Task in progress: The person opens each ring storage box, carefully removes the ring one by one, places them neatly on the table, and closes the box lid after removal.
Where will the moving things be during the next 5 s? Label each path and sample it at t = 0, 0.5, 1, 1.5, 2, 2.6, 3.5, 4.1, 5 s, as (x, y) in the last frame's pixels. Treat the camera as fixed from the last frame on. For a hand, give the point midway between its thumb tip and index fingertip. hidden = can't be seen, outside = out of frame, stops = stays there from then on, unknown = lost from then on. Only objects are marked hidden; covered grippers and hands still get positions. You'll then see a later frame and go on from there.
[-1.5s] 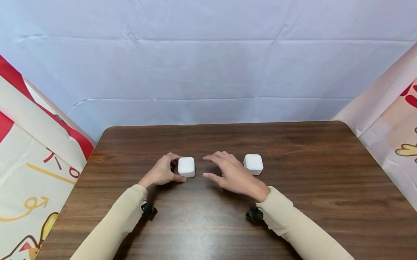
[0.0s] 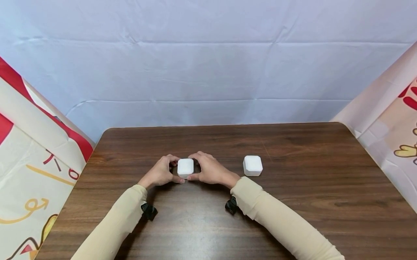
right hand: (192, 168) (192, 169) (193, 168) (193, 166) (192, 165) (192, 161) (193, 156) (197, 153) (196, 170)

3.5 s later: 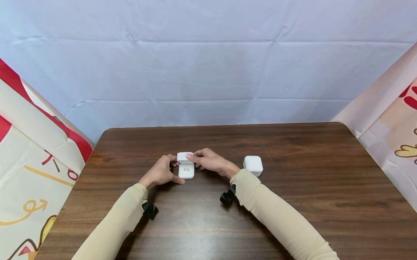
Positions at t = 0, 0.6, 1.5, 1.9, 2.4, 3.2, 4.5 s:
right hand: (193, 156) (197, 153) (196, 171) stops

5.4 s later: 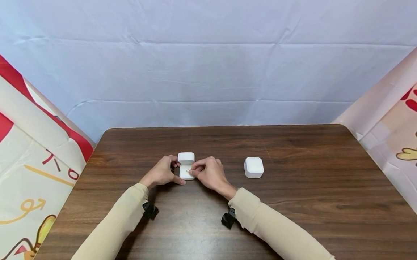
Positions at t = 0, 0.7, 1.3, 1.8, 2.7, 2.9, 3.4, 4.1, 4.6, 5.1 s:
silver ring: (188, 171) (189, 182) (186, 198) (184, 202) stops
right hand: (195, 171) (196, 184) (193, 199) (192, 202) (192, 204) (193, 204) (192, 200) (196, 183) (198, 168) (200, 157)

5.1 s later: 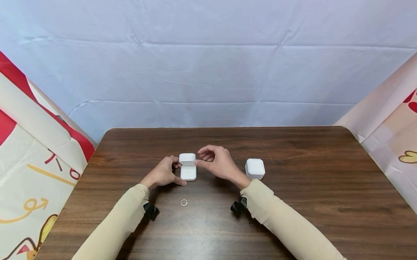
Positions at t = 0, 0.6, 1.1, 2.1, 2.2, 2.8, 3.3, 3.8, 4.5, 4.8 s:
right hand: (202, 158) (198, 155) (197, 156) (195, 160) (195, 161) (196, 164) (195, 168) (195, 171) (198, 170) (205, 168)

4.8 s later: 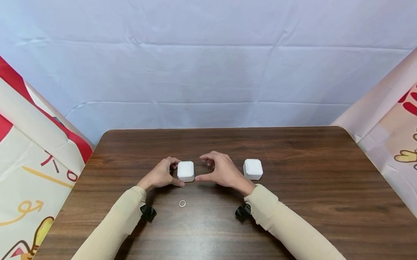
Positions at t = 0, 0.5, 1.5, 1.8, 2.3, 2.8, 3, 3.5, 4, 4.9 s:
left hand: (188, 175) (188, 171) (216, 159) (227, 160) (241, 162) (247, 163) (250, 162) (257, 166) stops
right hand: (203, 168) (221, 162) (266, 162) (271, 170) (264, 173) (259, 172) stops

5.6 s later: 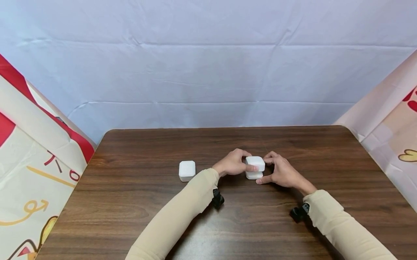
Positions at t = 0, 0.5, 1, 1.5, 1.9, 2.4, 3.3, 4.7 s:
left hand: (260, 166) (261, 163) (260, 159) (257, 156) (253, 153) (249, 159) (257, 170) (258, 170)

